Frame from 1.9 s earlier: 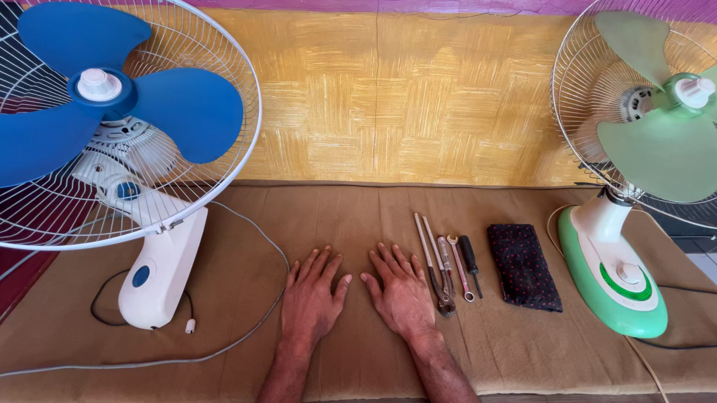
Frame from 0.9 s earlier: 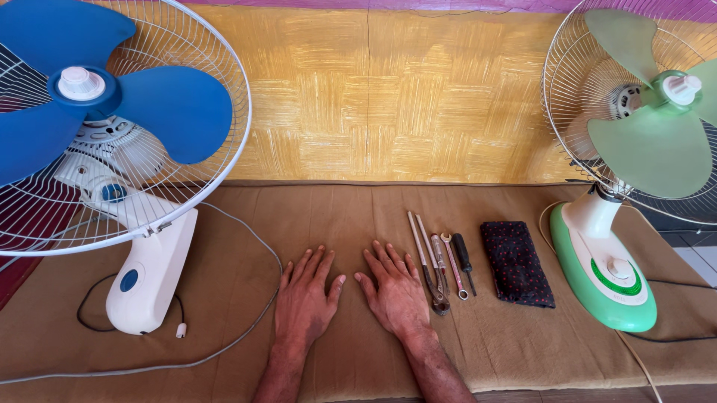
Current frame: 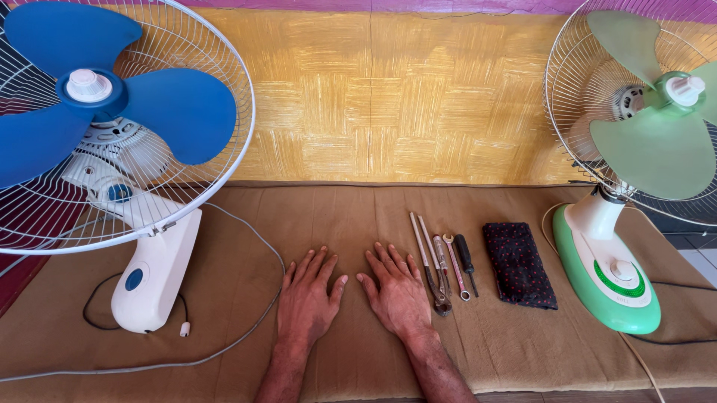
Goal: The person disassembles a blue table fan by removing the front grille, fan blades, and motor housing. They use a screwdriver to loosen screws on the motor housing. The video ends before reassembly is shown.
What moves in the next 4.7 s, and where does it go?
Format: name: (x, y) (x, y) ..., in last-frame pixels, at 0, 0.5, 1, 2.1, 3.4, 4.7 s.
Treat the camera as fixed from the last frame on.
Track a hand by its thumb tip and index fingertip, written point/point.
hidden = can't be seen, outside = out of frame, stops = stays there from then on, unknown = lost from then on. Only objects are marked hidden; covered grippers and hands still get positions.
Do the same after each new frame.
small clear-handled screwdriver: (440, 259) (440, 259) (440, 259) hidden (455, 256) (470, 254)
silver combination wrench: (456, 266) (456, 266) (456, 266) (456, 266) (456, 266) (443, 260)
black-handled screwdriver: (466, 261) (466, 261) (466, 261) (466, 261) (480, 252) (478, 255)
left hand: (343, 279)/(331, 255) (344, 279)/(331, 255) (344, 280)/(331, 256) (344, 275)/(348, 258) (354, 281)/(357, 268) (356, 282)/(359, 269)
right hand: (361, 277)/(371, 251) (361, 277)/(371, 252) (361, 278)/(371, 252) (397, 270)/(412, 245) (461, 268)/(471, 268) (450, 274)/(450, 264)

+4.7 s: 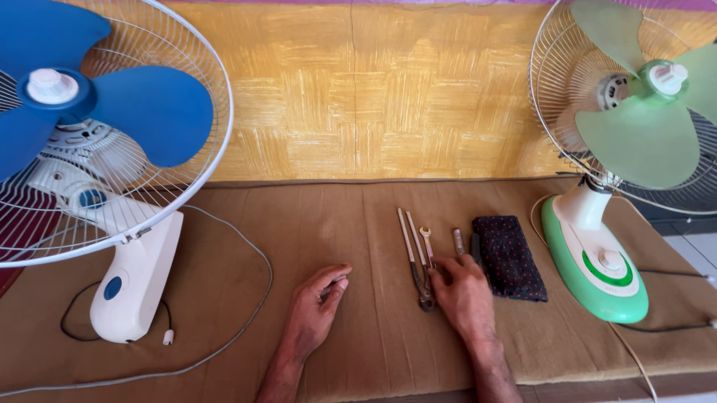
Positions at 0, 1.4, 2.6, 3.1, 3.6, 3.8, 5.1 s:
white fan with blue blades: (78, 143) (78, 143) (64, 141) (72, 135) (62, 134) (65, 136) (273, 182)
white blade cap: (49, 84) (49, 84) (38, 83) (42, 76) (32, 75) (33, 77) (302, 151)
left hand: (345, 282)/(348, 268) (328, 274)/(328, 254) (123, 213)/(67, 213) (124, 210)/(72, 203) (122, 204)/(81, 200) (134, 203)/(102, 204) (242, 211)/(199, 176)
right hand: (440, 269)/(439, 259) (335, 281)/(332, 260) (279, 275)/(284, 245) (176, 222)/(178, 205) (170, 200)/(185, 186) (160, 197)/(171, 182) (287, 297)/(290, 273)

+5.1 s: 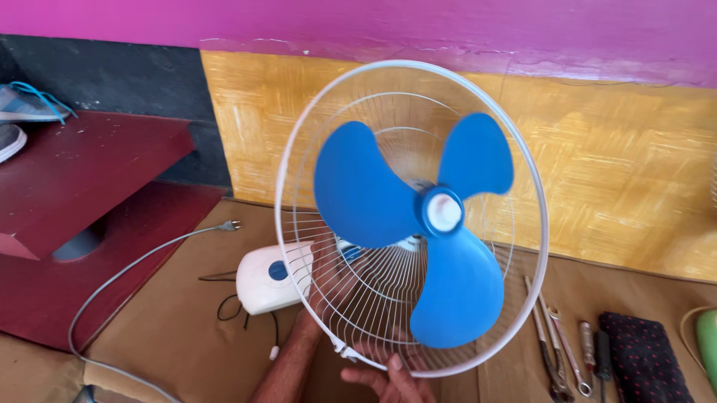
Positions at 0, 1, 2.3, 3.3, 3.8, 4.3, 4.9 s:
white fan with blue blades: (403, 233) (458, 275) (466, 280) (461, 275) (461, 275) (450, 271) (449, 257)
white blade cap: (445, 212) (502, 280) (507, 290) (495, 288) (498, 287) (487, 284) (485, 270)
left hand: (368, 253)/(339, 212) (396, 281)/(393, 241) (411, 307)/(416, 274) (408, 290)/(411, 267) (360, 285)/(334, 251) (353, 243)/(341, 234) (355, 243)/(356, 226)
right hand: (394, 352)/(395, 324) outside (423, 390)/(424, 381) (460, 340)/(478, 312) (475, 337)/(475, 319) (444, 347)/(464, 322) (427, 330)/(451, 307)

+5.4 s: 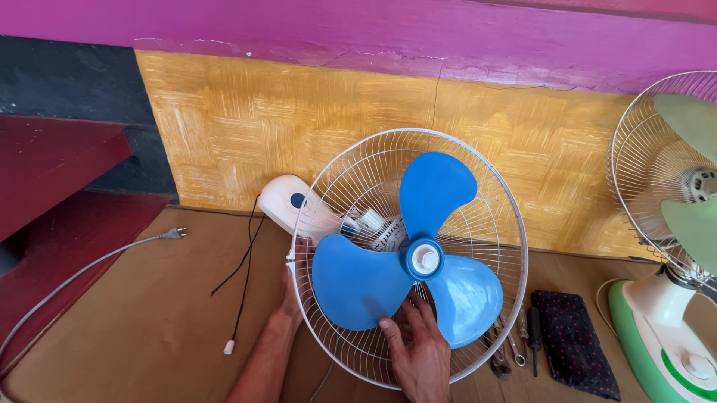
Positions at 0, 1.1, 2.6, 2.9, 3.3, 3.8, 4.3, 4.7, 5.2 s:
left hand: (301, 241)/(322, 237) (392, 325)/(385, 298) (392, 324)/(385, 301) (382, 324)/(383, 301) (382, 318)/(380, 300) (403, 299)/(392, 261) (399, 301)/(392, 262) (403, 302)/(394, 258) (404, 305)/(394, 260)
right hand: (383, 317)/(399, 297) (407, 320)/(413, 310) (417, 276)/(441, 254) (419, 276)/(435, 257) (410, 271)/(437, 258) stops

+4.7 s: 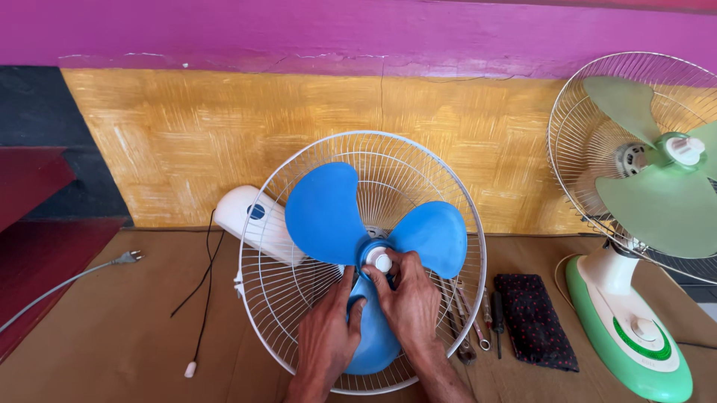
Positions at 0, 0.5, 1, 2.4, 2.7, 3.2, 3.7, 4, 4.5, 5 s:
left hand: (361, 304)/(347, 261) (362, 306)/(347, 263) (362, 305)/(349, 266) (363, 308)/(353, 267) (363, 306)/(350, 266) (365, 310)/(349, 271) (364, 312)/(346, 268) (369, 318)/(347, 270) (348, 305)/(332, 274) (320, 271)/(310, 237)
right hand: (365, 270)/(390, 257) (365, 271)/(391, 259) (364, 272)/(389, 261) (369, 265)/(391, 260) (365, 271)/(385, 254) (364, 273)/(396, 270) (371, 274)/(391, 263) (378, 280)/(381, 253) (380, 279)/(383, 249) (378, 275)/(391, 254)

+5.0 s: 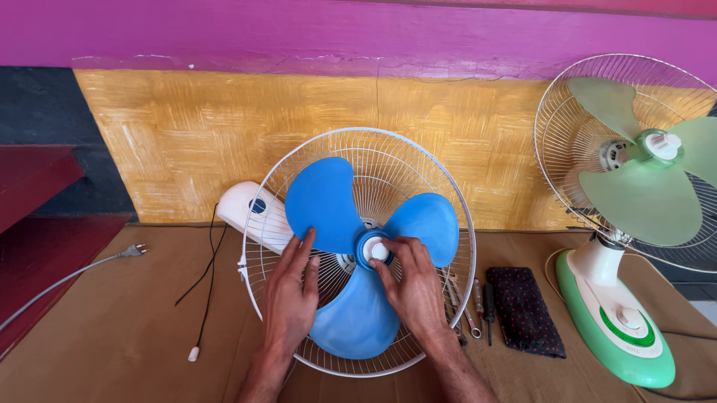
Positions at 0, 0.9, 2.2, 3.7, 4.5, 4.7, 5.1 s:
left hand: (317, 258)/(307, 225) (308, 282)/(307, 244) (315, 285)/(305, 243) stops

